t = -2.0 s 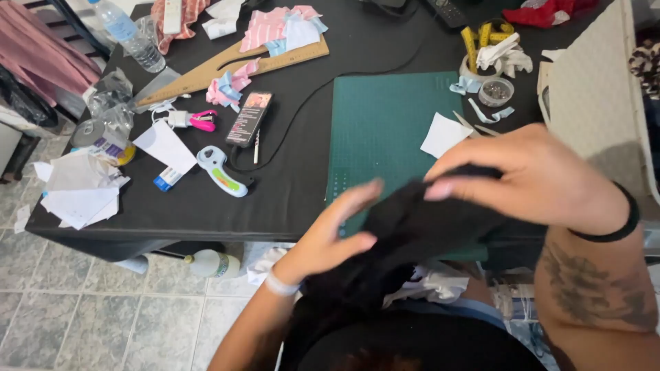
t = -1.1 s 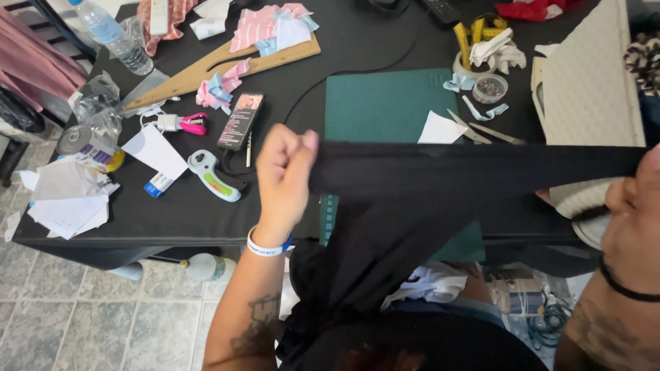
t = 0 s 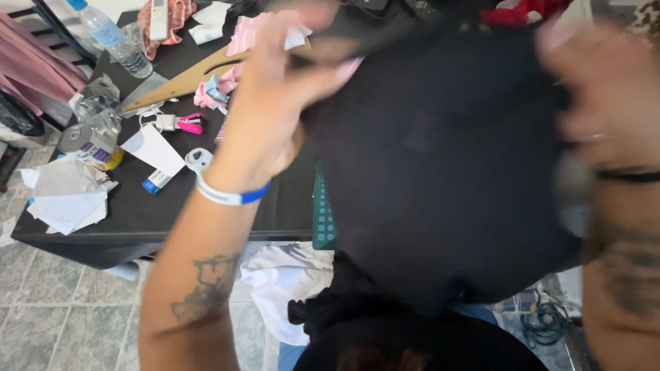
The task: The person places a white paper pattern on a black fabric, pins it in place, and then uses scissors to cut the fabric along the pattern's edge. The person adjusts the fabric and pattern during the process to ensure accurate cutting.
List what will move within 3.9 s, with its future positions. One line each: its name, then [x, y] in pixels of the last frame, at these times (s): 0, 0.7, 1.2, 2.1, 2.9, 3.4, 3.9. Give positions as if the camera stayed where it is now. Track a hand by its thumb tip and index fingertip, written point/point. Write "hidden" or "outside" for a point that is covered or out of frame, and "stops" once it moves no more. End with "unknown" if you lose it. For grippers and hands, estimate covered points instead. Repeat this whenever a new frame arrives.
black fabric: [438, 165] [385, 193] [390, 179] [369, 204] [388, 196] [386, 193] [384, 194]
white paper pattern: [422, 121] [422, 121] [427, 109] [459, 124] [391, 141] [374, 120] [374, 120]
left hand: [359, 68]/[329, 14] [328, 123]/[321, 115] [405, 219]/[391, 170] [326, 147]/[315, 141] [325, 119]/[321, 108] [343, 130]/[333, 134] [340, 106]/[331, 107]

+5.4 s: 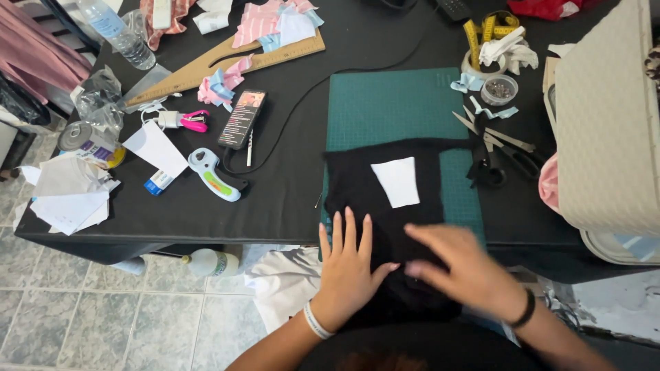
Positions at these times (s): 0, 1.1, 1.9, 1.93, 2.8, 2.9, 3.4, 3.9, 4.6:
white paper pattern: [397, 181] [397, 181] [394, 175] [395, 175] [410, 164] [411, 164] [416, 160] stops
metal sewing pin: [317, 203] hidden [309, 180] [316, 177] [367, 160] [368, 161] [382, 154] [428, 190] [471, 154]
left hand: [399, 263]/[370, 216] [321, 205]/[311, 199] [307, 186]/[301, 190] [313, 183]/[306, 186] [364, 163]/[365, 159] [365, 164]/[366, 161] [379, 153]/[383, 149] [428, 183]/[421, 180] [419, 175]/[434, 158]
right hand: [413, 268]/[407, 229] [426, 178]/[426, 162] [398, 175]/[401, 147] [396, 177]/[400, 149] [413, 151]/[414, 143] [416, 151]/[416, 143] [428, 135]/[426, 121] [429, 191]/[441, 169] [479, 149]/[477, 147]

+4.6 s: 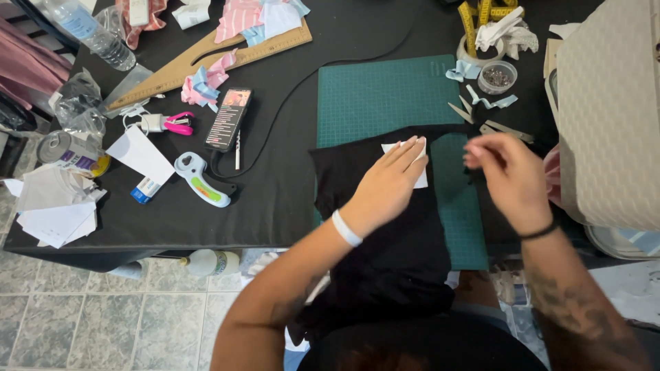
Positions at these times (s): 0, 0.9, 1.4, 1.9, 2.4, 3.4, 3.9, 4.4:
metal sewing pin: [466, 150] [421, 141] stops
right hand: [474, 147]/[471, 144] [442, 137]/[439, 130] [439, 135]/[438, 132] [435, 141]/[430, 133] [432, 138]/[430, 130] [430, 139]/[426, 130] [427, 142]/[432, 141] [421, 145]/[420, 138]

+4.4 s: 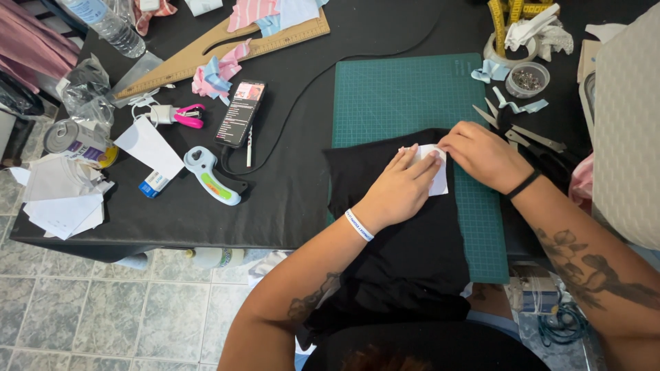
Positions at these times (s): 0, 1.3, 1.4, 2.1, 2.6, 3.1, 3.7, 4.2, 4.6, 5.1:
left hand: [430, 183]/[439, 164] [425, 176]/[426, 155] [426, 177]/[427, 155] [427, 180]/[428, 160] [430, 178]/[429, 154] [372, 247]/[331, 221] [350, 301]/[339, 288] [351, 291]/[344, 299] [342, 294]/[335, 298] [405, 242]/[401, 219]
right hand: [442, 151]/[441, 143] [443, 150]/[440, 143] [445, 149]/[444, 137] [443, 163]/[439, 147] [461, 153]/[465, 129] [524, 172]/[531, 155] [516, 73]/[526, 67] [515, 75]/[522, 77] [543, 45]/[548, 45] [472, 162]/[470, 157]

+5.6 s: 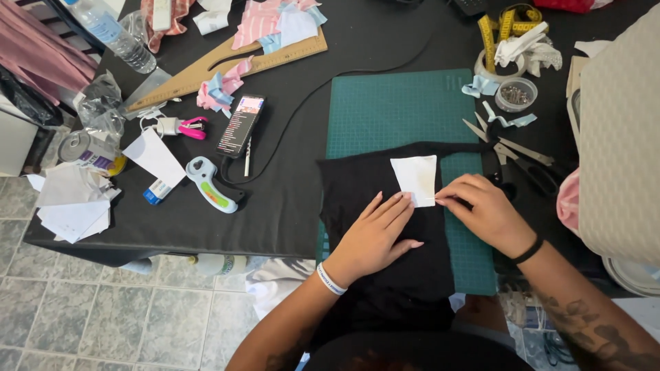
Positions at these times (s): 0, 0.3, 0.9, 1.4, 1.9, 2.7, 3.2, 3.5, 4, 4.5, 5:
right hand: [441, 199]/[438, 195] [444, 197]/[438, 196] [445, 202]/[442, 207] [446, 199]/[445, 203] [445, 202]/[441, 202] [440, 193]/[451, 201] [437, 193]/[452, 208] [430, 203]/[441, 206] [441, 196]/[448, 202] [435, 200]/[439, 207] [432, 204]/[432, 202]

